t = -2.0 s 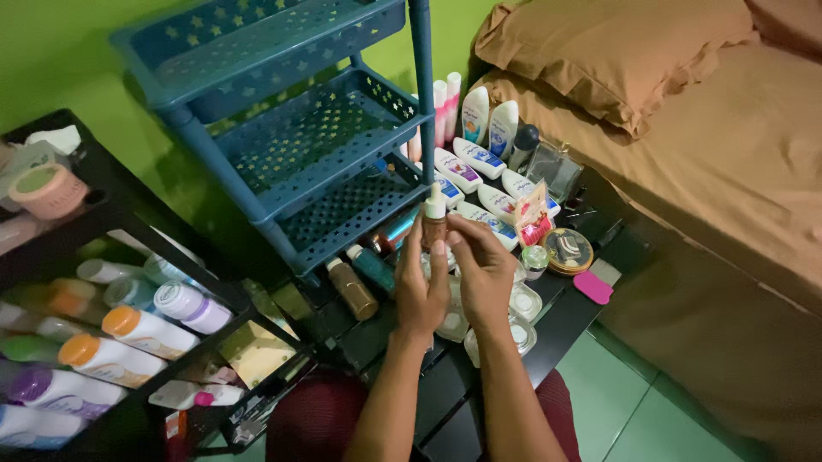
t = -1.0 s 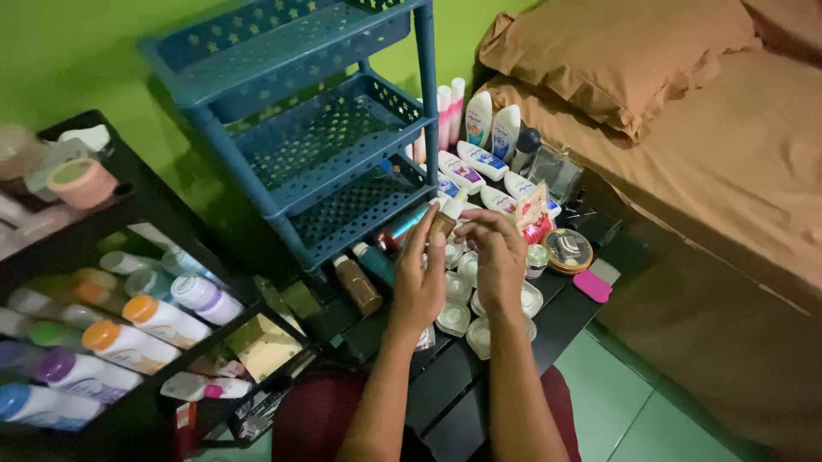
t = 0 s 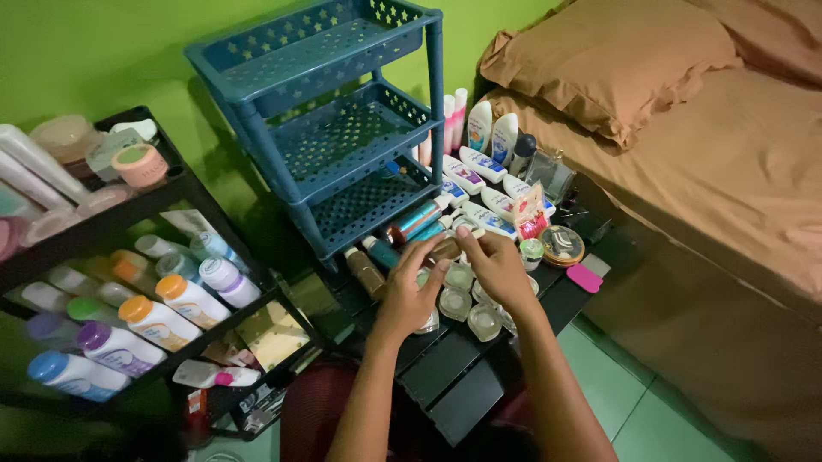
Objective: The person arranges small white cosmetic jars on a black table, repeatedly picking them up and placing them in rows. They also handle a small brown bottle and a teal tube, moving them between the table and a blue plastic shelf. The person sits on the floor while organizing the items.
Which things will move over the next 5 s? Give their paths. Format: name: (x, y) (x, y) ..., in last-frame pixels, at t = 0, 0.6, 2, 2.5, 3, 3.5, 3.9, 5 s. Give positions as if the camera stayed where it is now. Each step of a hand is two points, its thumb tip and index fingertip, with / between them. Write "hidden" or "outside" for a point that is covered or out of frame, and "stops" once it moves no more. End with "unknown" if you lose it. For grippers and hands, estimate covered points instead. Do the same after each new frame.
white dropper cap with pipette: (469, 236) hidden (455, 234) (453, 236) (455, 237) (456, 242) (454, 243) (473, 240)
left hand: (447, 262)/(443, 236) (425, 244)/(432, 255) (445, 263)/(437, 235) (443, 264)/(431, 239) (450, 266)/(436, 240) (447, 270)/(433, 241) (443, 270)/(433, 243) (438, 271)/(431, 242)
right hand: (461, 231)/(458, 255) (447, 236)/(440, 261) (454, 246)/(453, 224) (457, 242)/(456, 218) (461, 244)/(464, 218) (451, 251)/(460, 219) (455, 252)/(458, 225) (476, 252)/(484, 225)

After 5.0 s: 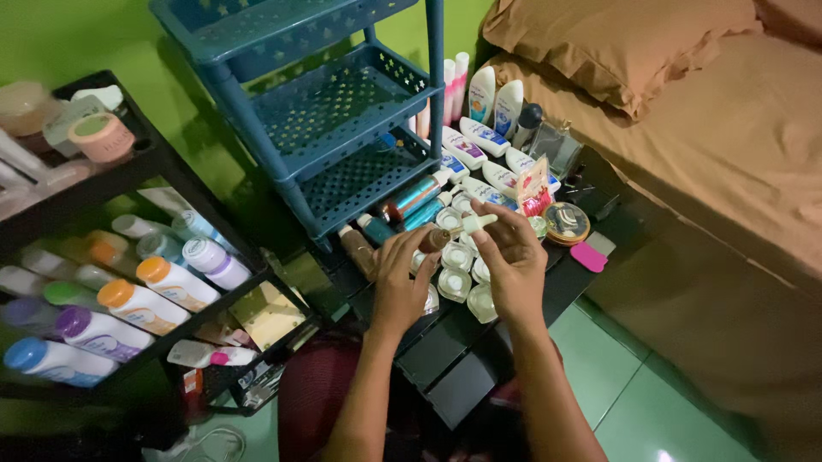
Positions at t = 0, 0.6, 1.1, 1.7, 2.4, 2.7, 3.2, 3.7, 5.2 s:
white dropper cap with pipette: (474, 223) (477, 229) (479, 236) (479, 239) (480, 237) (477, 239) (482, 236) stops
right hand: (477, 236)/(486, 207) (479, 240)/(487, 215) (488, 242)/(486, 226) (491, 241)/(484, 227) (492, 239)/(483, 227) (487, 243)/(482, 230) (492, 240)/(486, 229) (496, 239)/(489, 228) (497, 241)/(493, 230)

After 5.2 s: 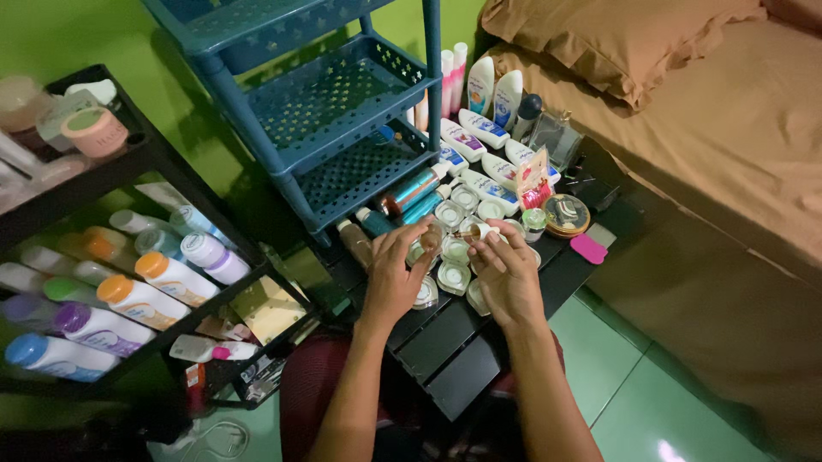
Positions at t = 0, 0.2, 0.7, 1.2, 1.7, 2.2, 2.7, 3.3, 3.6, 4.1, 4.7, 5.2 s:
white dropper cap with pipette: (483, 231) (484, 230) (488, 230) (490, 230) (490, 230) (490, 230) (490, 230) (490, 231) (484, 227) (479, 227) (464, 235) (458, 239)
right hand: (495, 234)/(492, 223) (496, 234)/(492, 223) (499, 234)/(495, 223) (499, 233)/(495, 223) (499, 233)/(496, 222) (500, 233)/(496, 224) (499, 234)/(495, 224) (500, 234)/(495, 221) (488, 237)/(492, 214) (478, 236)/(486, 212) (468, 245)/(472, 219) (463, 249)/(462, 228)

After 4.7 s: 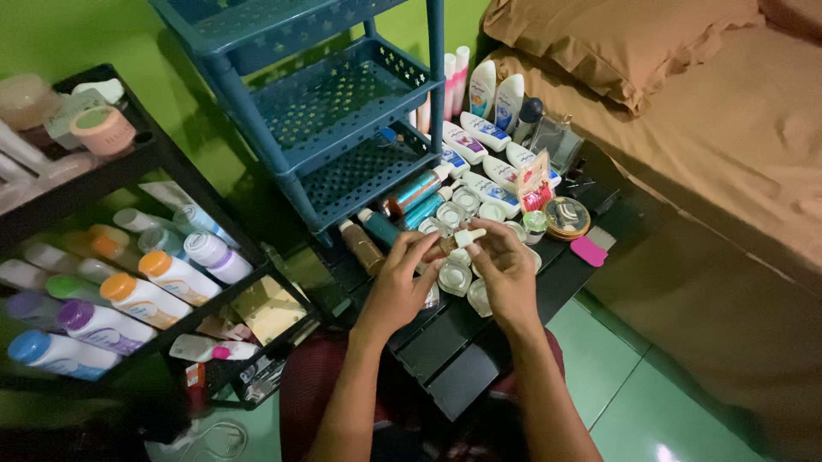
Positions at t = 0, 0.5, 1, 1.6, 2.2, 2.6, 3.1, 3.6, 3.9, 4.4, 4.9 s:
small brown dropper bottle: (439, 248) (435, 249) (430, 250) (430, 248) (429, 247) (428, 248) (430, 243) (432, 244) (435, 236) (442, 235) (446, 232)
white dropper cap with pipette: (466, 237) (460, 241) (454, 245) (452, 246) (452, 243) (452, 243) (454, 239) (458, 239) (458, 226) (448, 214) (451, 210)
left hand: (442, 265)/(438, 231) (440, 262)/(438, 232) (432, 263)/(434, 232) (433, 263)/(436, 232) (431, 262)/(435, 231) (433, 264)/(432, 231) (421, 247)/(426, 234) (426, 251)/(428, 232) (439, 253)/(428, 229) (442, 258)/(432, 224) (425, 252)/(431, 233)
right hand: (470, 248)/(474, 222) (465, 252)/(464, 231) (460, 247)/(458, 236) (462, 235)/(458, 250) (452, 253)/(454, 240) (450, 250)/(454, 235) (450, 247)/(455, 236) (451, 244)/(453, 239) (454, 238)/(456, 222) (458, 230)/(452, 213) (448, 231)/(439, 216)

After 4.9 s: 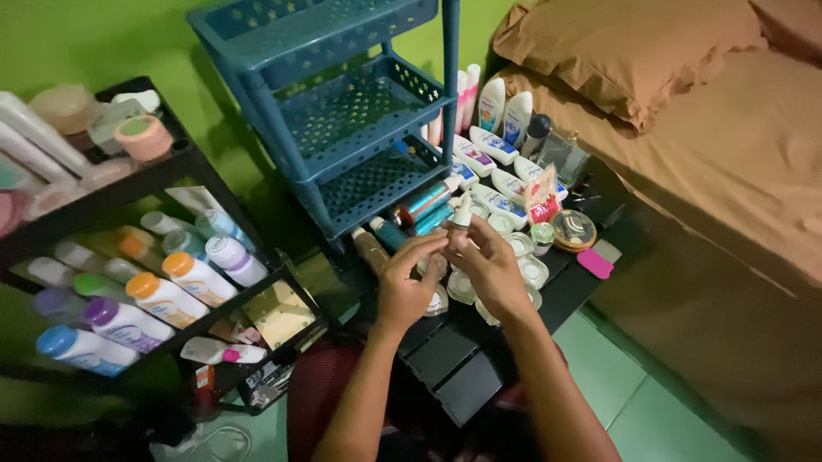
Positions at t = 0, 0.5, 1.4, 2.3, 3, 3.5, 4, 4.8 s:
small brown dropper bottle: (457, 237) (447, 230) (345, 134) outside (195, 12) (203, 22) (204, 23) hidden
white dropper cap with pipette: (462, 216) (451, 207) (341, 96) outside outside outside outside outside
left hand: (437, 257)/(443, 238) (401, 254)/(414, 239) (229, 132)/(222, 122) (169, 14)/(168, 21) (207, 36)/(185, 28) (203, 36)/(191, 32) (206, 37)/(192, 42) (230, 17)/(222, 21)
right hand: (459, 236)/(450, 221) (460, 228)/(441, 214) (343, 142)/(341, 113) (207, 1)/outside (214, 32)/outside (215, 34)/(217, 4) (219, 34)/(222, 9) (281, 46)/outside

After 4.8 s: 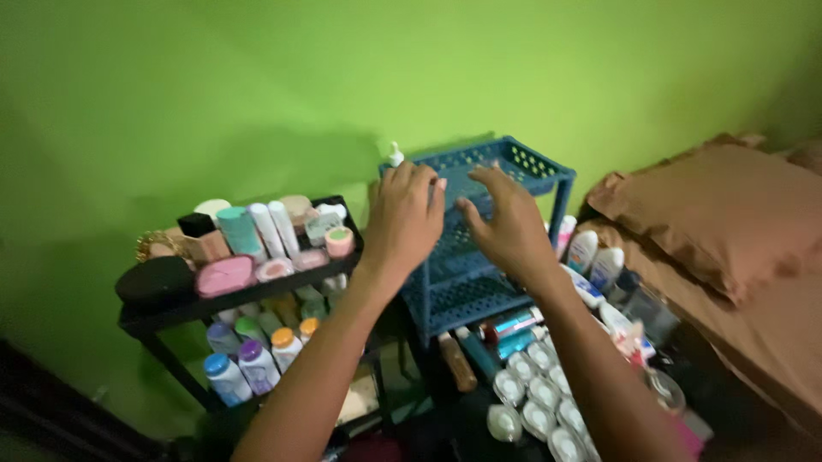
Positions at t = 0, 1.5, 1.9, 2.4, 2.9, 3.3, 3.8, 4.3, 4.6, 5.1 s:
left hand: (441, 186)/(433, 186) (555, 424)/(547, 398) (554, 426)/(546, 399) (547, 423)/(541, 398) (502, 387)/(491, 365) (477, 370)/(457, 351) (484, 374)/(460, 344) (494, 380)/(478, 343) (485, 388)/(471, 354) (488, 390)/(477, 356)
right hand: (462, 204)/(474, 174) (551, 421)/(566, 389) (553, 423)/(569, 395) (567, 422)/(574, 410) (539, 407)/(547, 394) (501, 383)/(513, 360) (501, 373)/(515, 350) (548, 379)/(568, 353) (543, 385)/(560, 359) (533, 389)/(550, 362)

